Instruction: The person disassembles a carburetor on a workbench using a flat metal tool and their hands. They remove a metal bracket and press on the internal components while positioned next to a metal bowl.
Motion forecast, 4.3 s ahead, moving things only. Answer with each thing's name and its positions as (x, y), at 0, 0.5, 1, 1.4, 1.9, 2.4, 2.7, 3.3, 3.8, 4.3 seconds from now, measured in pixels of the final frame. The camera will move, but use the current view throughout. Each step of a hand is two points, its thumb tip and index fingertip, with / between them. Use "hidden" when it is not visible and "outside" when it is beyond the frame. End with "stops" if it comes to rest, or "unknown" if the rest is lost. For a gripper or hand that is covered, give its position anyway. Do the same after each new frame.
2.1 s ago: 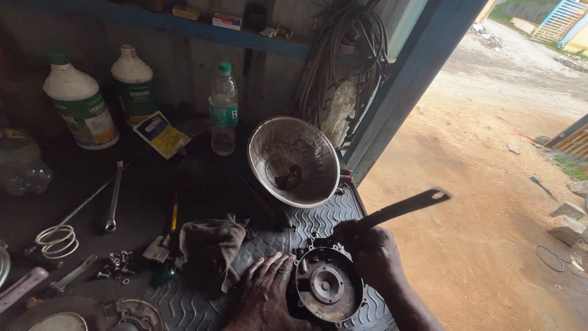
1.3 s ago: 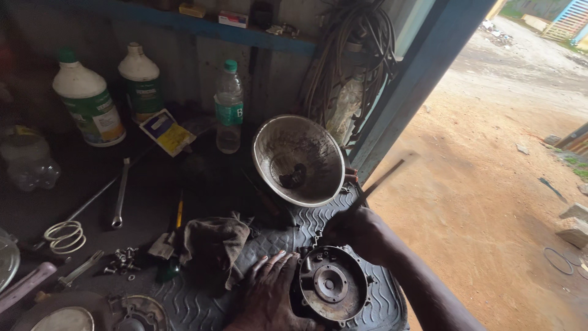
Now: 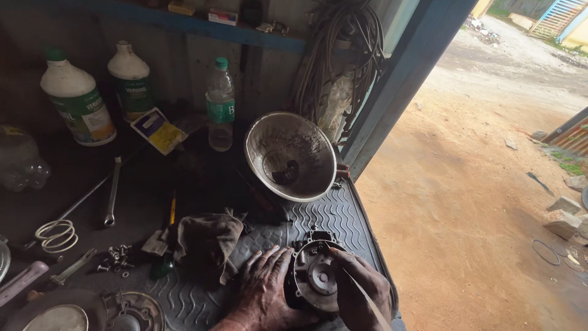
round metal carburetor housing: (322, 277) (325, 277) (324, 275) (326, 278) (327, 278) (329, 278) (329, 277) (325, 274) (330, 272) (336, 276)
long flat metal blade tool: (367, 299) (342, 308) (341, 311) (451, 295) (455, 299) (458, 303) (439, 303) (397, 304) (358, 304) (413, 297)
right hand: (337, 271)/(334, 254) (323, 283)/(321, 259) (331, 287)/(317, 272) (433, 273)/(421, 262) (420, 295)/(417, 286) (430, 285)/(422, 283) (399, 306)/(400, 275) (321, 299)/(315, 266) (325, 284)/(331, 256) (355, 275)/(352, 261)

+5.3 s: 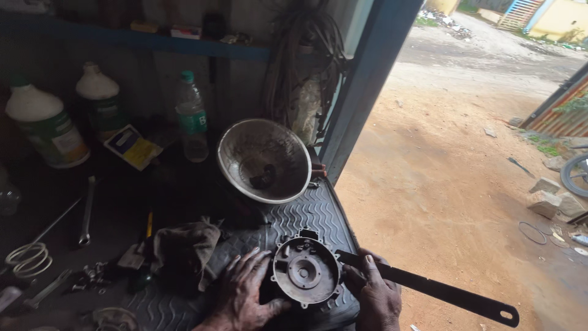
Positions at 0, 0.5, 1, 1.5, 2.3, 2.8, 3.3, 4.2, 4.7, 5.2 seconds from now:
round metal carburetor housing: (307, 270) (327, 251) (346, 268) (339, 267) (332, 269) (330, 265) (328, 267) (313, 262) (318, 262) (318, 267)
long flat metal blade tool: (427, 286) (425, 294) (411, 292) (376, 309) outside (358, 320) (360, 300) (392, 296) (387, 292) (377, 302)
left hand: (290, 304)/(265, 252) (324, 225)/(318, 209) (341, 246)/(333, 238) (338, 248)/(328, 224) (328, 251)/(321, 227) (328, 250)/(318, 225) (325, 253)/(311, 222) (331, 228)/(331, 221) (337, 228)/(333, 226) (333, 231)/(330, 227)
right hand: (371, 260)/(363, 253) (377, 266)/(369, 260) (351, 272)/(352, 264) (346, 276)/(346, 272) (343, 313)/(339, 296) (336, 298)/(333, 280) (339, 271)/(335, 257) (357, 264)/(350, 251) (354, 265)/(346, 253) (358, 271)/(350, 249)

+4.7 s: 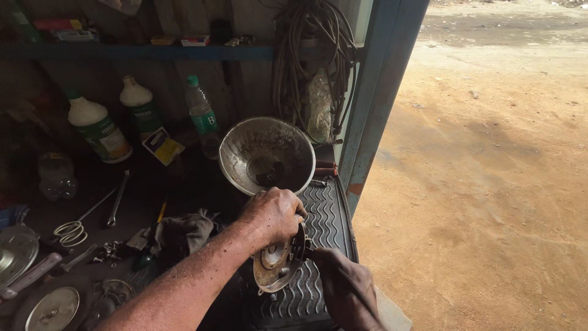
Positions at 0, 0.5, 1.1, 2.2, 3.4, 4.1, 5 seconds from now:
round metal carburetor housing: (280, 255) (280, 260) (278, 257) (282, 258) (272, 254) (268, 242) (268, 248)
long flat metal blade tool: (356, 294) (344, 304) (362, 305) (390, 272) (387, 269) (358, 261) (364, 249)
left hand: (302, 221)/(303, 219) (298, 224)/(300, 220) (296, 222)/(301, 217) (299, 226)/(305, 221) (297, 222)/(300, 218) (289, 209)/(285, 205) (292, 223)/(283, 212)
right hand: (323, 262)/(316, 249) (330, 269)/(320, 245) (330, 269)/(318, 252) (325, 259)/(319, 253) (323, 255)/(317, 249) (311, 234)/(309, 227) (310, 236)/(308, 234)

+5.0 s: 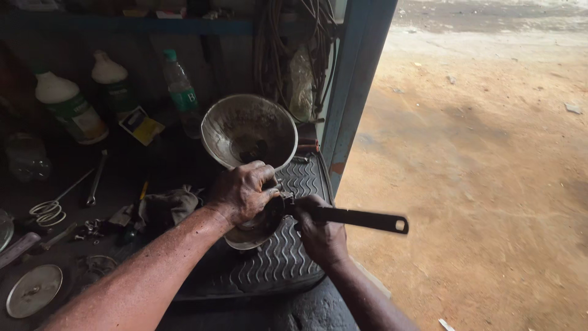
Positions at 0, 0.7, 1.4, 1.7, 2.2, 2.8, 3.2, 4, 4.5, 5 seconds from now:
round metal carburetor housing: (256, 218) (251, 207) (252, 211) (251, 213) (260, 219) (264, 210) (263, 206) (254, 210) (257, 208) (260, 210)
long flat metal blade tool: (347, 216) (334, 219) (348, 214) (346, 209) (371, 249) (335, 244) (337, 236) (325, 243) (326, 245) (323, 240)
left hand: (279, 194)/(270, 184) (269, 175)/(260, 166) (272, 179)/(265, 172) (271, 180)/(264, 174) (271, 199)/(268, 188) (275, 199)/(270, 193) (272, 200)/(266, 195) (257, 208)/(254, 172) (264, 206)/(250, 157) (268, 209)/(247, 154)
right hand: (297, 206)/(295, 205) (287, 218)/(282, 209) (298, 203)/(296, 198) (295, 196)/(291, 189) (317, 210)/(316, 199) (303, 206)/(304, 195) (305, 195)/(305, 184) (300, 213)/(298, 201) (294, 215)/(294, 203) (291, 209)/(291, 195)

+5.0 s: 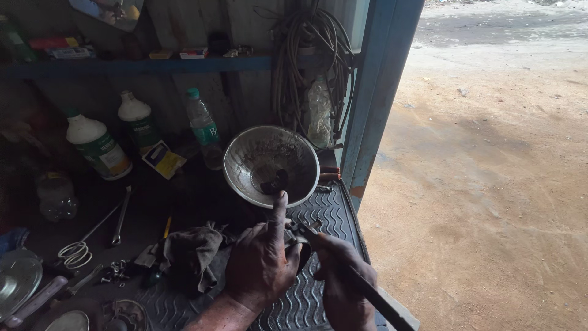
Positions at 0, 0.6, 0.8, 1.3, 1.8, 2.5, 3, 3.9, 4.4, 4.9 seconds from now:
round metal carburetor housing: (292, 251) (297, 250) (297, 249) (293, 253) (277, 258) (277, 264) (273, 266) (269, 264) (277, 258) (285, 258)
long flat metal blade tool: (363, 285) (365, 284) (351, 286) (379, 287) (366, 291) (376, 286) (368, 292) (361, 309) (350, 315) (363, 279)
left hand: (300, 248)/(277, 193) (308, 249)/(281, 188) (305, 250)/(279, 186) (298, 255)/(280, 190) (288, 269)/(257, 212) (275, 270)/(256, 243) (275, 268)/(258, 245) (269, 273)/(255, 248) (271, 260)/(269, 238) (271, 238)/(274, 234)
right hand: (326, 250)/(325, 235) (324, 255)/(320, 239) (323, 260)/(317, 246) (328, 261)/(324, 247) (335, 265)/(336, 250) (341, 256)/(337, 246) (326, 262)/(326, 252) (313, 281)/(312, 269) (341, 284)/(336, 264) (370, 290)/(358, 238)

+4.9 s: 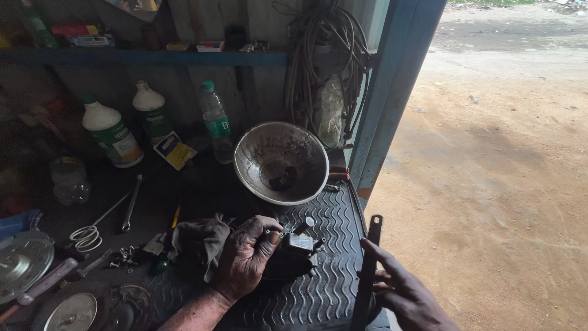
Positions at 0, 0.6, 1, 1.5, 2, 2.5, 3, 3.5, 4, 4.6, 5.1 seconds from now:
long flat metal blade tool: (367, 280) (370, 293) hidden hidden hidden hidden hidden hidden hidden hidden hidden
left hand: (278, 234)/(281, 231) (275, 213)/(277, 219) (274, 216)/(273, 223) (276, 211)/(274, 217) (281, 213)/(278, 222) (283, 211)/(280, 220) (279, 213)/(277, 218) (278, 214)/(277, 220) (276, 214)/(275, 221) (275, 216)/(274, 222) (280, 210)/(276, 216)
right hand: (373, 291)/(362, 239) (347, 277)/(336, 250) (326, 269)/(316, 243) (323, 263)/(310, 239) (327, 259)/(314, 238) (319, 266)/(309, 245) (313, 258)/(303, 236) (310, 263)/(303, 237) (327, 278)/(323, 250) (321, 274)/(321, 253) (317, 270)/(316, 244)

